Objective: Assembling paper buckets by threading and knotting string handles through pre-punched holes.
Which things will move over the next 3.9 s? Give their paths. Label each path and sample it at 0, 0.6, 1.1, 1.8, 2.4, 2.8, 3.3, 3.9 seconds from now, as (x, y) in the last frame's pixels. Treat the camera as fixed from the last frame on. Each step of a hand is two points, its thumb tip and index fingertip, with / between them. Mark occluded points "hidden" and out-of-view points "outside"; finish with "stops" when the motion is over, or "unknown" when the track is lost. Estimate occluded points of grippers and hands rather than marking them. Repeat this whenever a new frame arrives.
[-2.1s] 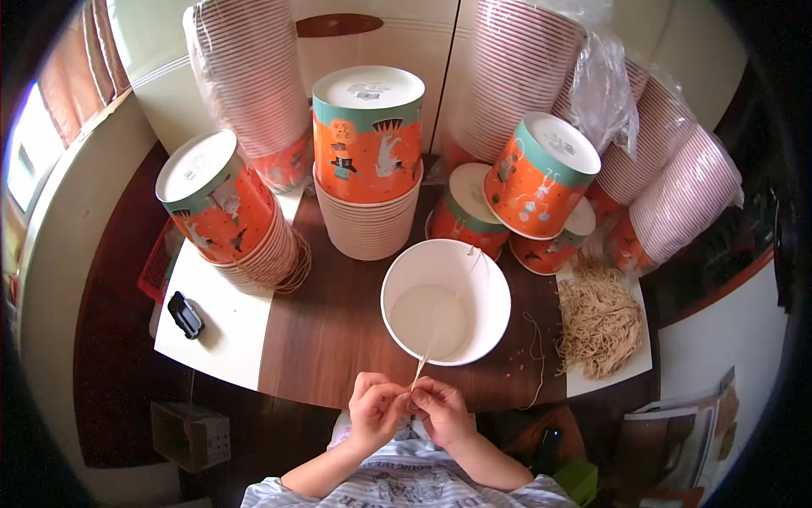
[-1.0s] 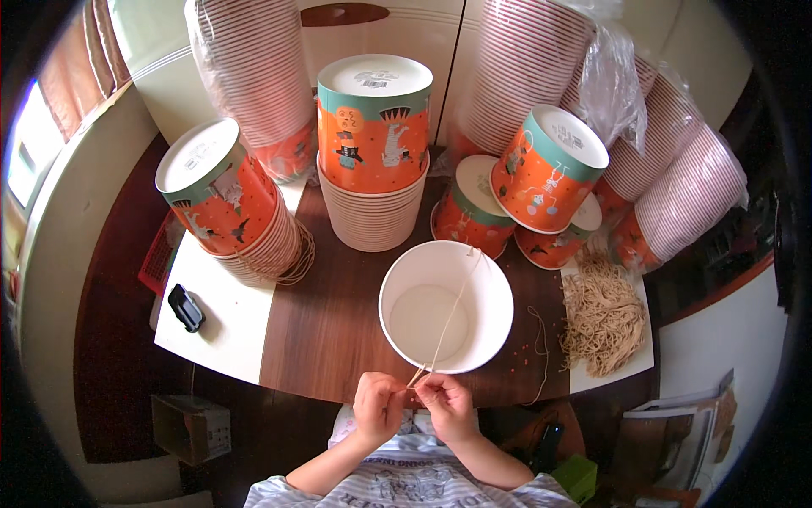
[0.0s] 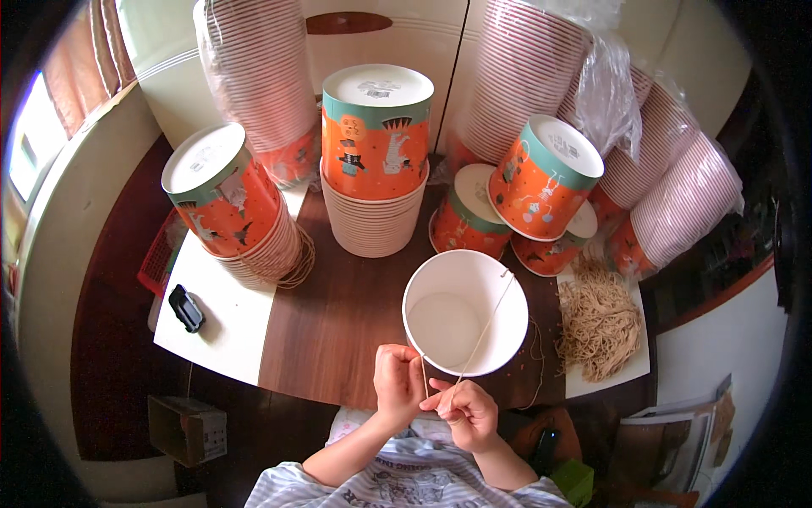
orange and teal paper bucket: (464, 312) (468, 310) (471, 306) (452, 329) (195, 221) (207, 118) (219, 157) (218, 182)
tan string handle: (447, 396) (450, 383) (498, 384) (547, 330) hidden hidden hidden hidden
left hand: (417, 357)/(412, 358) (426, 348)/(424, 350) (398, 341)/(405, 319) (368, 334)/(378, 327) (135, 171)/(151, 176) (172, 129)/(185, 134) (204, 167)/(210, 169) (206, 194)/(213, 194)
right hand: (441, 408)/(447, 414) (442, 397)/(445, 398) (517, 401)/(518, 366) (544, 345)/(548, 324) (302, 222)/(302, 206) (249, 162)/(265, 78) (252, 192)/(277, 123) (261, 209)/(269, 149)

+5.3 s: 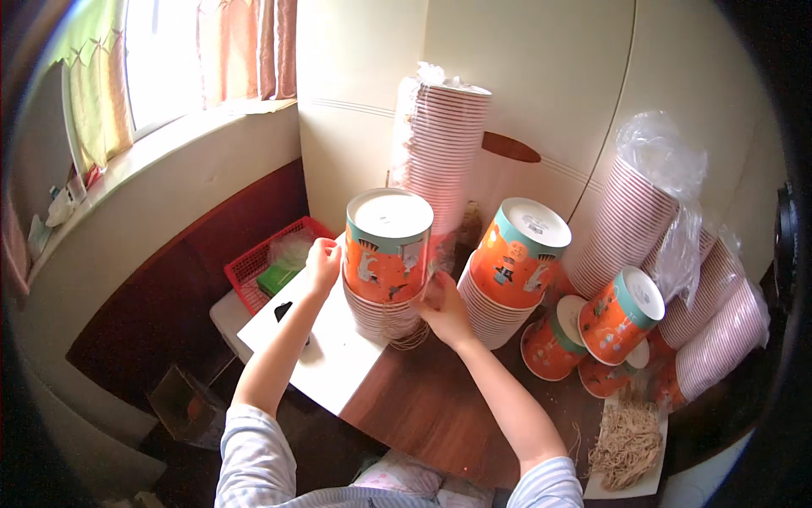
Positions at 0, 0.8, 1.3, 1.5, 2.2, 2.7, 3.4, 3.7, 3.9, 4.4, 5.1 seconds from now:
orange and teal paper bucket: (620, 315) (620, 315) (620, 315) (620, 315) (640, 313) (521, 429) (516, 456) (520, 444) (529, 439) stops
tan string handle: (577, 442) (581, 453) (578, 456) (579, 453) (617, 446) (611, 440) (579, 406) (584, 389) (577, 385) (535, 406) (533, 408)
left hand: (337, 245)/(333, 245) (499, 390)/(500, 384) (535, 330)/(546, 317) (567, 338)/(581, 322) (619, 324)/(629, 309) (484, 416)/(493, 412) (505, 421)/(510, 406) (488, 426)/(495, 406) (489, 434)/(496, 406) (491, 444)/(496, 418) (489, 443)/(493, 420)
right hand: (414, 300)/(437, 269) (573, 441)/(575, 436) (567, 462)/(570, 462) (569, 458)/(573, 458) (608, 447)/(610, 441) (592, 435)/(593, 422) (551, 412)/(544, 405) (577, 388)/(569, 376) (563, 392)/(561, 386) (509, 426)/(507, 421) (503, 426)/(500, 424)

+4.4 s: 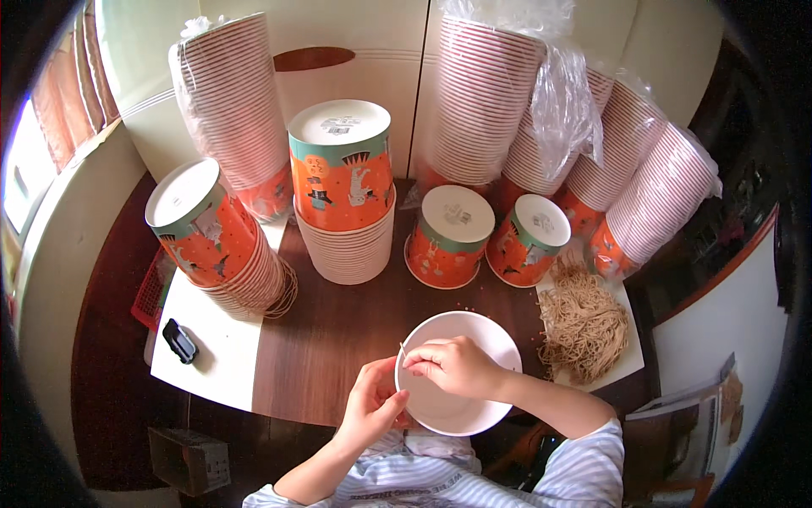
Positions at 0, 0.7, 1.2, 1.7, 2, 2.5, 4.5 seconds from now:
left hand: (404, 393)/(398, 361) (401, 393)/(396, 364) (401, 393)/(396, 364) (389, 385)/(394, 370) (387, 379)/(390, 374) (386, 381)/(385, 373) (397, 389)/(389, 371)

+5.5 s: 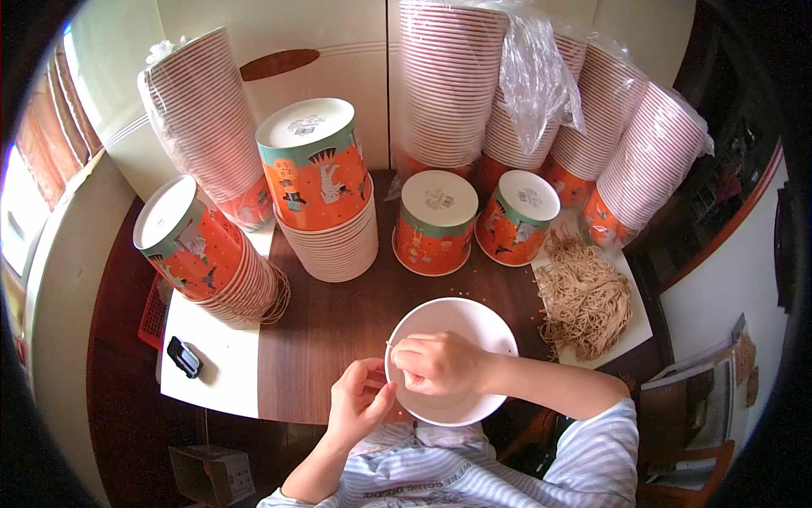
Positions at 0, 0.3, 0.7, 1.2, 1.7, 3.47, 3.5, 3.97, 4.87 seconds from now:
left hand: (392, 384)/(385, 364) (391, 384)/(385, 364) (391, 384)/(385, 364) (383, 373)/(381, 363) (367, 361)/(391, 381) (380, 376)/(382, 358) stops

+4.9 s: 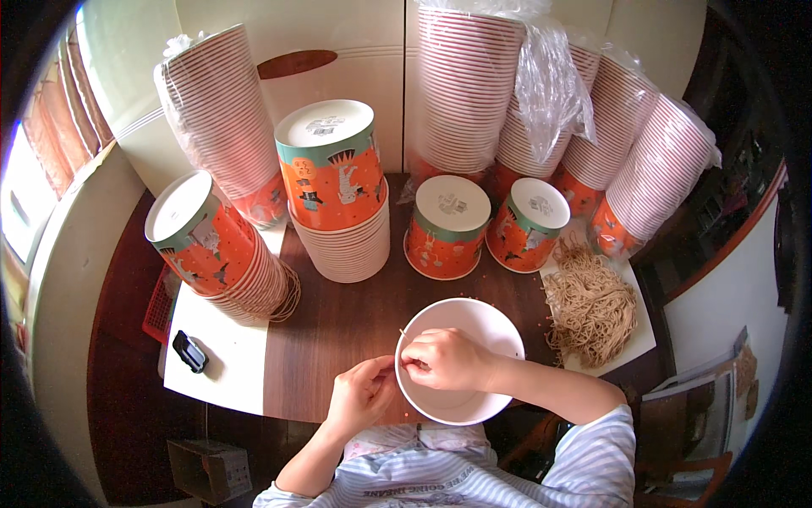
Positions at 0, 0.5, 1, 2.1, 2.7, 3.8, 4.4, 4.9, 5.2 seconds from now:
tan string handle: (405, 348) (402, 358) (384, 361) (419, 339) (402, 341) (407, 351) (398, 351) (418, 330) (407, 346)
left hand: (387, 378)/(392, 360) (394, 373)/(393, 360) (333, 361)/(337, 356) (416, 372)/(413, 354) (391, 360)/(398, 368) (387, 350)/(384, 354) (388, 357)/(376, 357) (402, 351)/(393, 350) (407, 355)/(400, 352)
right hand: (410, 366)/(408, 361) (408, 365)/(407, 360) (412, 365)/(415, 359) (427, 350)/(431, 344) (424, 358)/(411, 351) (423, 374)/(428, 376) (411, 372)/(418, 364) (491, 308)/(493, 299) (417, 363)/(408, 310)

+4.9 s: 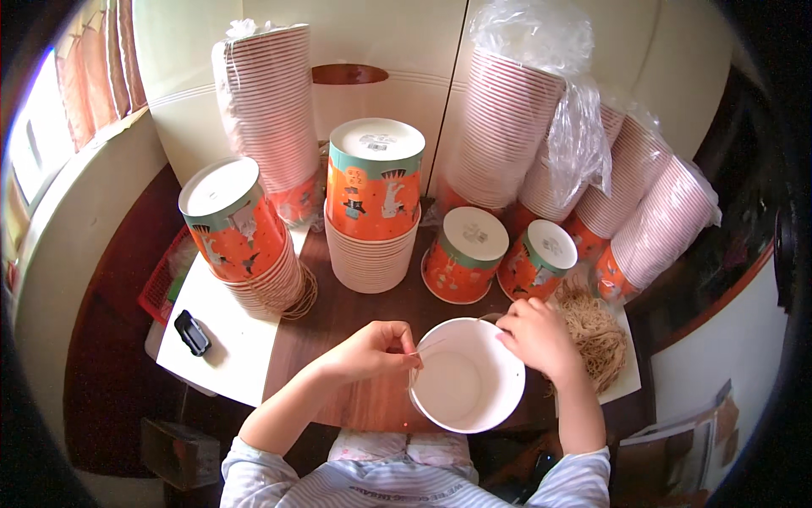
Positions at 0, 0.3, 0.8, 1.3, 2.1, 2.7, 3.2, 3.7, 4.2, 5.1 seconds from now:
tan string handle: (434, 343) (424, 356) (421, 356) (412, 360) (411, 361) stops
left hand: (418, 361)/(410, 359) (423, 365)/(416, 361) (414, 365)/(405, 362) (397, 384)/(399, 372) (402, 382)/(399, 372) (394, 381)/(394, 374) (394, 376)/(397, 363) (404, 372)/(401, 359) (399, 370)/(403, 351) (401, 369)/(404, 341)
right hand: (501, 332)/(504, 323) (432, 372)/(432, 323) (415, 372)/(420, 348) (416, 370)/(418, 354) (413, 368)/(415, 357) (410, 365)/(408, 359) (410, 366)/(412, 355) (411, 368)/(413, 355) (417, 365)/(417, 357) (416, 369)/(416, 364)

